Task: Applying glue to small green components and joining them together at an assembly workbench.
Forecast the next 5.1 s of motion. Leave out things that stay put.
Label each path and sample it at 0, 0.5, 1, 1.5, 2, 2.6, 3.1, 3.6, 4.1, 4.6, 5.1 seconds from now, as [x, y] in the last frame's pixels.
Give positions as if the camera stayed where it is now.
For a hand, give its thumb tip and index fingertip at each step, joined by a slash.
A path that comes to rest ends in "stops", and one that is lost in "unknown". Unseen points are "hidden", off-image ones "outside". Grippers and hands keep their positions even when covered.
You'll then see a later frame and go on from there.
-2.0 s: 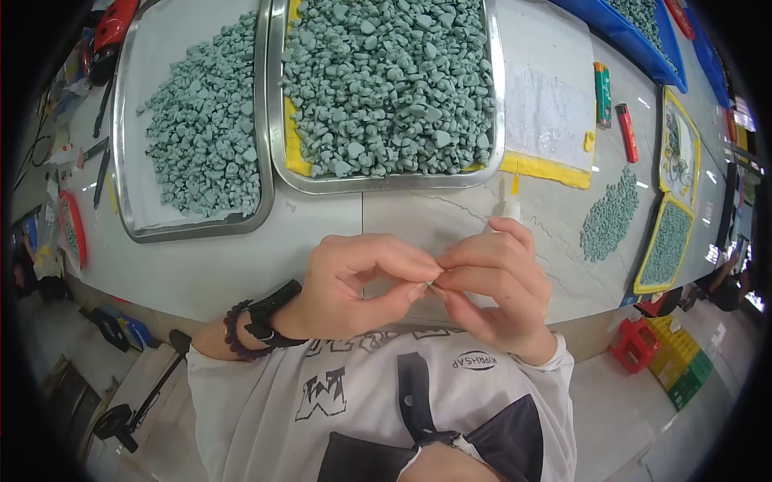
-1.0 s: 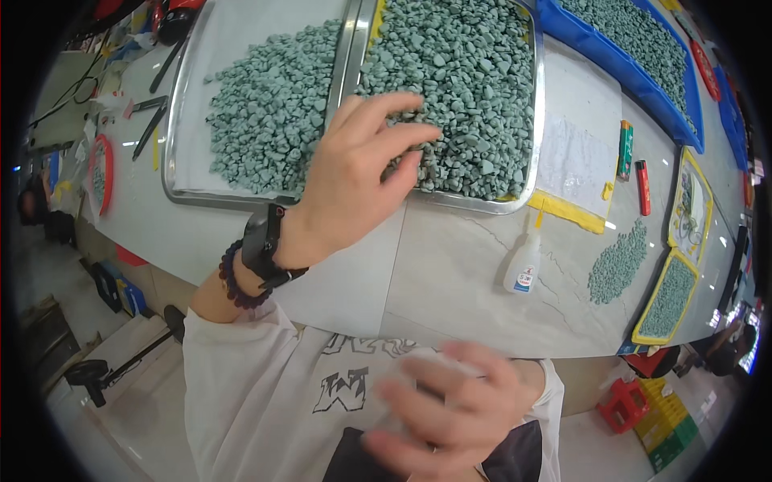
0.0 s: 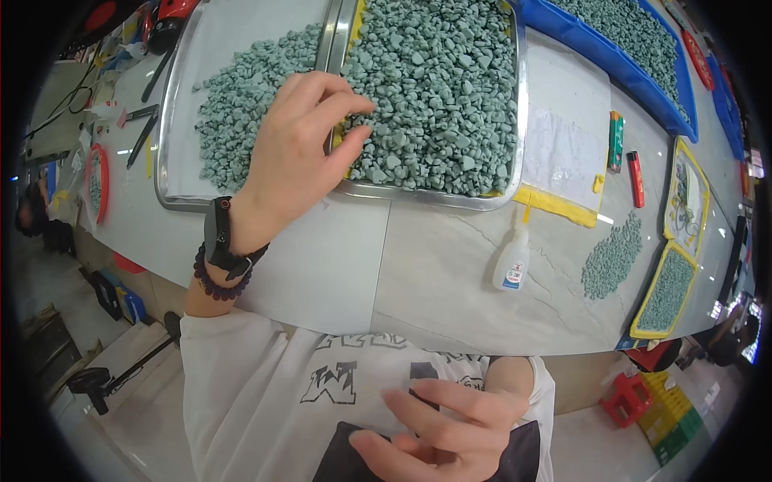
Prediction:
left hand: [357, 127]/[364, 109] [335, 88]/[341, 68] [346, 92]/[349, 78] [347, 120]/[346, 112] [346, 123]/[347, 121] [355, 113]/[362, 103] [393, 72]/[386, 66] [387, 77]/[374, 71] [383, 91]/[376, 83] [382, 121]/[375, 113] [375, 117]/[373, 111]
right hand: [374, 462]/[370, 447] [386, 467]/[406, 440] outside outside unknown

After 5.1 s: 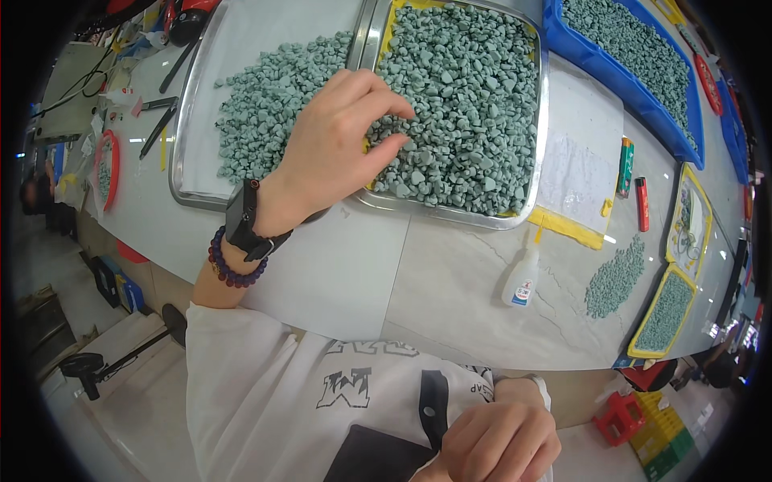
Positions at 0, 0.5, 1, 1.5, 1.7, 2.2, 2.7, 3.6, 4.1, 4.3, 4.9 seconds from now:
green stone cluster: hidden hidden hidden [427, 158] [426, 158] [419, 221] hidden hidden hidden hidden hidden
left hand: [397, 131]/[396, 125] [401, 137]/[399, 134] [388, 155]/[393, 130] [409, 167]/[421, 145] [419, 165]/[423, 149] [401, 240]/[399, 213] [328, 160]/[331, 131] [426, 152]/[446, 134] [442, 315]/[467, 299] [453, 332]/[485, 327] [446, 347]/[477, 340]
right hand: outside outside outside [505, 481]/outside [502, 481]/outside [510, 481]/outside [507, 476]/outside outside [558, 368]/[512, 336] [545, 374]/[490, 346] [532, 380]/[483, 351]

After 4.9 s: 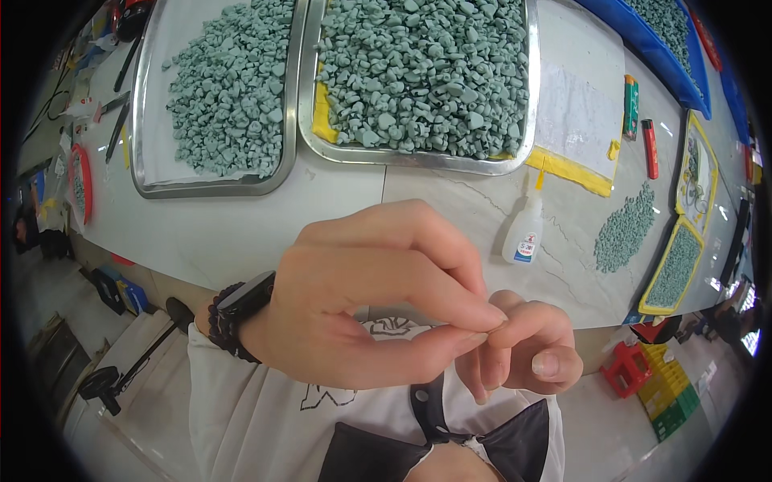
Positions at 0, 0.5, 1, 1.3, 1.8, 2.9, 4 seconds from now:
white glue bottle with yellow nozzle: [525, 231] [525, 231] [525, 231] [525, 231] [525, 231] [525, 231] [533, 327]
green stone cluster: hidden hidden hidden hidden hidden [427, 254] [445, 246]
left hand: [437, 331]/[476, 326] [428, 316]/[476, 318] [434, 315]/[467, 307] [450, 340]/[468, 319] [442, 306]/[454, 289] [412, 267]/[436, 240] [424, 263]/[451, 228]
right hand: [547, 364]/[485, 337] [536, 376]/[474, 323] [529, 369]/[498, 315] [478, 370]/[501, 312] [488, 336]/[518, 308] [482, 296]/[487, 276] [527, 394]/[520, 289]

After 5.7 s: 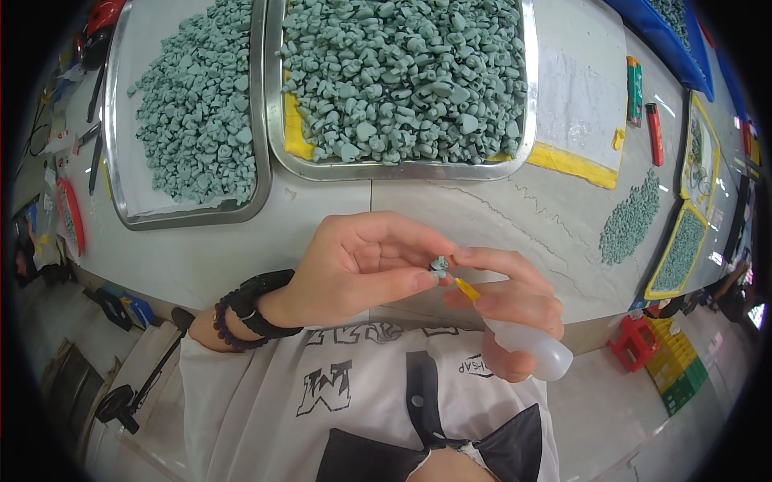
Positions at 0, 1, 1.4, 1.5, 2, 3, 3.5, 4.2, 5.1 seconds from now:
white glue bottle with yellow nozzle: [526, 342] [525, 223] stops
green stone cluster: [439, 265] [416, 260] [424, 266] [430, 278] [444, 294] [438, 277] [436, 278] [433, 279] [436, 299]
tiny green stone chip: hidden hidden hidden hidden [457, 268] [442, 269] hidden hidden hidden
left hand: [416, 283]/[438, 247] [399, 272]/[423, 241] [408, 276]/[432, 244] [410, 285]/[438, 248] [424, 302]/[457, 251] [422, 283]/[443, 256] [416, 284]/[437, 264] [411, 292]/[438, 261] [421, 310]/[443, 292]
right hand: [521, 385]/[483, 303] [594, 233]/[602, 214] [629, 228]/[643, 225] [560, 274]/[581, 270] [467, 268]/[472, 261] [457, 283]/[454, 270] [452, 286]/[463, 271] [417, 437]/[415, 439] outside

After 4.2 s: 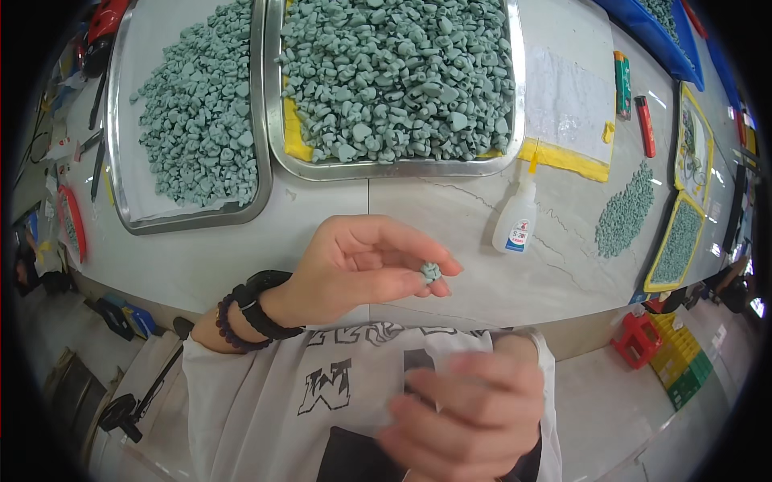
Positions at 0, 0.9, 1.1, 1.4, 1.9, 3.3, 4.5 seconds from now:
white glue bottle with yellow nozzle: [516, 221] [516, 221] [516, 221] [516, 221] [516, 221] [533, 334] [532, 333]
green stone cluster: [431, 272] [434, 292] [431, 292] [428, 298] hidden hidden hidden
left hand: [409, 286]/[434, 255] [419, 303]/[440, 284] [417, 306]/[436, 287] [417, 312]/[433, 293] [251, 187]/[242, 154] [414, 281]/[434, 243] [412, 286]/[431, 249]
right hand: [418, 429]/[416, 431] outside [464, 443]/[453, 443] [452, 477]/[444, 477] [513, 258]/[547, 205] [533, 367]/[480, 297] [533, 368]/[472, 301]

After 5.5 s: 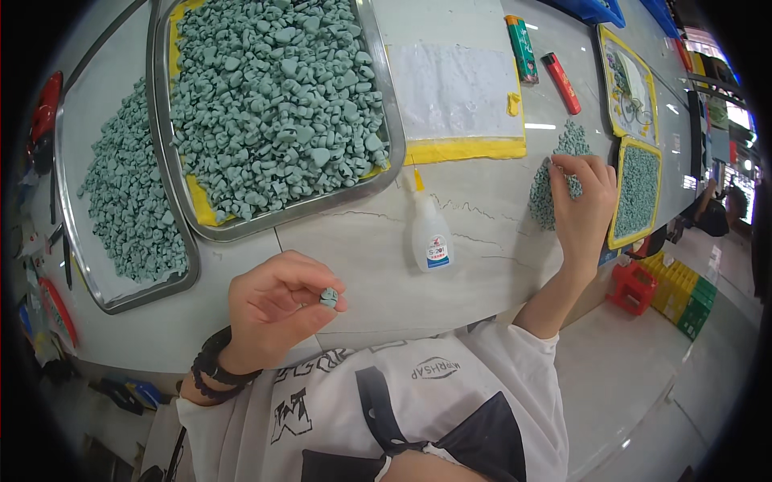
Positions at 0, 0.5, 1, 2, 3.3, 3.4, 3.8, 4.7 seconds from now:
white glue bottle with yellow nozzle: [431, 234] [431, 234] [431, 234] [431, 234] [431, 234] [431, 234] [463, 285] [416, 359]
green stone cluster: hidden hidden hidden hidden hidden hidden [241, 179] [358, 293]
left hand: [326, 316]/[331, 283] [325, 319]/[330, 287] [330, 305]/[336, 274] [327, 308]/[332, 280] [166, 264]/[150, 249] [146, 251]/[131, 231] [234, 191]/[230, 172] [347, 312]/[355, 276]
right hand: [561, 170]/[564, 162] [556, 174]/[560, 166] [375, 297]/[363, 285] [367, 299]/[351, 290] [464, 254]/[488, 196] [437, 271]/[458, 201] [414, 329]/[448, 247] [371, 378]/[382, 328]

